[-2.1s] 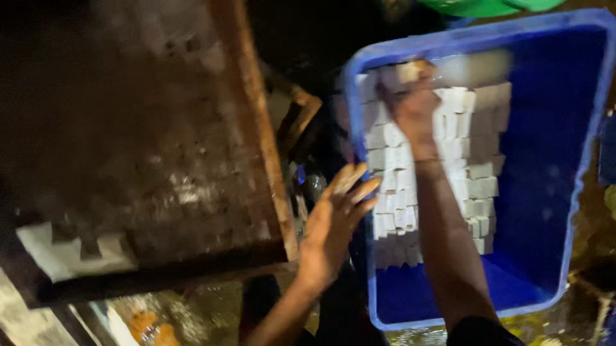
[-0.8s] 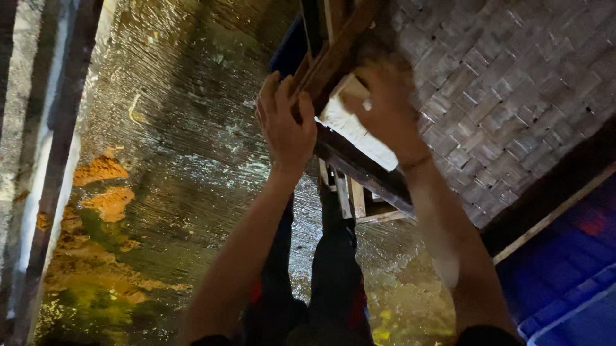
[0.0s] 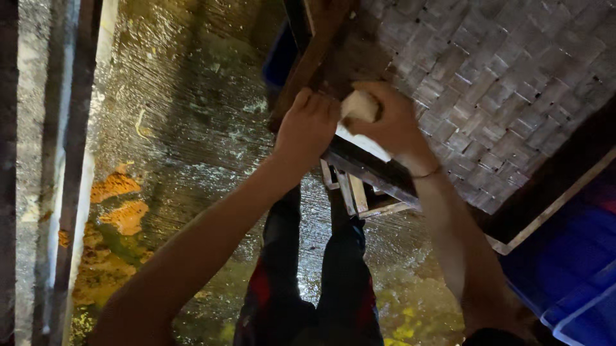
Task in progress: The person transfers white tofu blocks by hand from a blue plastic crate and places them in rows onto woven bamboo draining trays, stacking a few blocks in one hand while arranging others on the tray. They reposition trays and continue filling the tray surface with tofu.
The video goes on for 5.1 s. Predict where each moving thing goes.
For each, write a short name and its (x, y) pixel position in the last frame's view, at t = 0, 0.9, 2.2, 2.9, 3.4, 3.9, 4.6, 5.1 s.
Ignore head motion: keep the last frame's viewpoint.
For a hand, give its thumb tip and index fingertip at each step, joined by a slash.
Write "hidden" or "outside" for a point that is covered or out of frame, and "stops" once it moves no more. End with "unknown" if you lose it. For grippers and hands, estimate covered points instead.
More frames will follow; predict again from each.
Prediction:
dark woven bamboo tray with wooden frame: (501, 62) (501, 62) (501, 62) (501, 62) (501, 62) (501, 62) (501, 62) (439, 109)
long stack of white tofu blocks: (356, 108) (336, 166) (337, 162) outside outside hidden hidden hidden
small bunch of white tofu blocks: (402, 135) (402, 135) (389, 175) outside outside hidden hidden hidden
pair of white tofu blocks: (366, 144) (366, 144) (366, 144) (366, 144) (366, 144) (366, 144) (373, 164) (486, 182)
left hand: (326, 120)/(331, 103) (320, 150)/(337, 128) (323, 168)/(321, 142) (590, 212)/(568, 169) (550, 218)/(510, 174) (446, 204)/(435, 179) (332, 191)/(322, 182) (323, 155)/(289, 149)
right hand: (349, 127)/(359, 88) (404, 137)/(402, 124) (391, 185)/(380, 151) outside (607, 180)/outside outside (373, 163)/(362, 150) (444, 192)/(448, 161)

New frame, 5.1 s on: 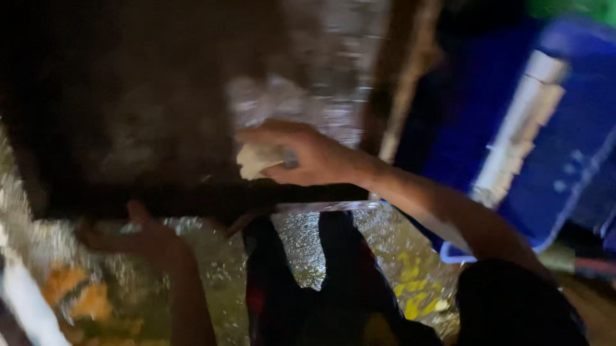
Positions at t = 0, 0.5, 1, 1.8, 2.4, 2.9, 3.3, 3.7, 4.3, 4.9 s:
dark woven bamboo tray with wooden frame: (202, 82) (216, 47) (215, 5) (220, 156) outside outside outside outside outside outside
left hand: (130, 192)/(65, 211) (124, 182)/(65, 193) (153, 185)/(115, 189) outside outside outside outside outside outside outside
right hand: (279, 172)/(257, 137) (562, 66)/(570, 61) (373, 175)/(409, 143) (381, 211)/(391, 191) outside outside outside outside outside outside

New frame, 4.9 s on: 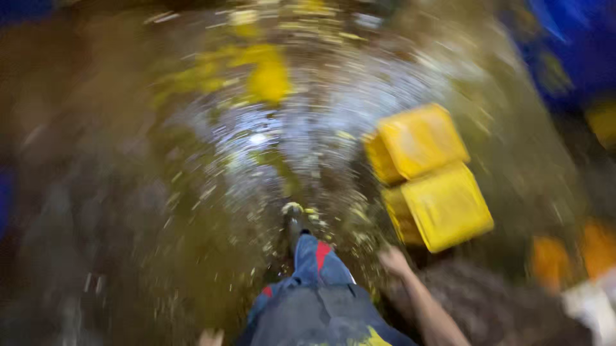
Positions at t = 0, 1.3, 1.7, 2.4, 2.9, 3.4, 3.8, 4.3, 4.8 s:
left hand: (239, 298)/(225, 293) outside outside outside outside outside outside outside outside
right hand: (372, 250)/(372, 247) outside outside outside outside outside outside outside outside

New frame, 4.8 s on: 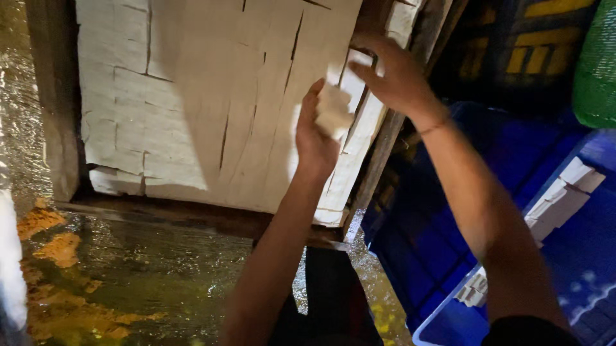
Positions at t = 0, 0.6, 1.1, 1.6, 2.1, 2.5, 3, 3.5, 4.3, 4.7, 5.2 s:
stack of three white tofu blocks: (333, 109) (290, 147) (279, 162) (319, 214) (420, 307) (469, 325) (446, 295) hidden hidden hidden hidden
small bunch of white tofu blocks: (354, 82) (342, 97) (337, 128) (474, 277) (411, 281) (455, 312) (455, 312) hidden hidden hidden hidden
short stack of white tofu blocks: hidden hidden hidden hidden hidden hidden hidden (335, 148) (332, 168) (324, 185) (291, 212)
left hand: (307, 95)/(323, 77) (269, 138)/(280, 117) (256, 155)/(272, 138) (305, 201)/(322, 195) (406, 288)/(424, 282) (449, 298)/(472, 307) (336, 246)/(320, 212) (270, 166)/(237, 151) (267, 173)/(246, 156) (277, 184)/(262, 169) (275, 196)/(289, 186)
right hand: (351, 83)/(354, 49) (342, 109)/(348, 79) (329, 150)/(334, 107) (440, 284)/(453, 245) (400, 286)/(400, 264) (449, 332)/(463, 307) (435, 286)/(443, 268) (329, 137)/(336, 116) (323, 180)/(329, 158) (317, 201)/(321, 169) (319, 197)/(321, 182)

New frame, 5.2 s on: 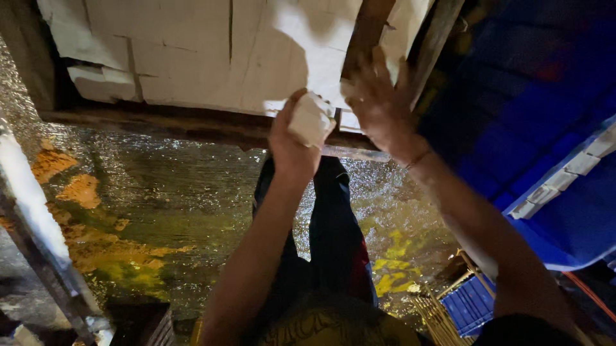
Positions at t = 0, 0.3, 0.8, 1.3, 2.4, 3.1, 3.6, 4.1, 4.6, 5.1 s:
short stack of white tofu blocks: (312, 119) (295, 121) (293, 129) (309, 139) (541, 234) hidden hidden hidden hidden hidden
small bunch of white tofu blocks: (351, 117) (350, 103) (347, 125) (351, 148) (462, 206) hidden hidden hidden hidden hidden
left hand: (289, 101)/(306, 87) (274, 111)/(288, 91) (270, 117)/(285, 98) (284, 123)/(304, 104) (545, 197)/(525, 184) (293, 103)/(269, 74) (256, 95)/(217, 67) (257, 109)/(228, 86) (257, 110)/(231, 87) (258, 105)/(231, 80)
right hand: (344, 103)/(348, 79) (344, 111)/(346, 92) (355, 134)/(343, 117) (361, 168)/(355, 132) (520, 237)/(533, 213) (577, 100)/(614, 62) unknown

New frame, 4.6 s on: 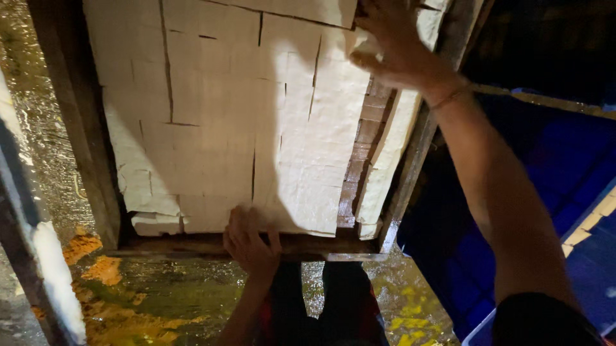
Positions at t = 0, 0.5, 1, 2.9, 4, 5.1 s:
small bunch of white tofu blocks: (364, 48) (357, 83) (362, 107) (519, 308) stops
short stack of white tofu blocks: hidden hidden hidden (347, 95) (344, 156) (289, 213)
left hand: (270, 222)/(249, 207) (272, 220)/(250, 203) (282, 214)/(262, 199) (271, 213)/(250, 200) (294, 198)/(284, 182) (272, 209)/(281, 191)
right hand: (352, 60)/(352, 15) (345, 106)/(342, 55) (356, 124)/(347, 99) (341, 94)/(344, 73) (332, 174)/(338, 137) (325, 213)/(328, 183)

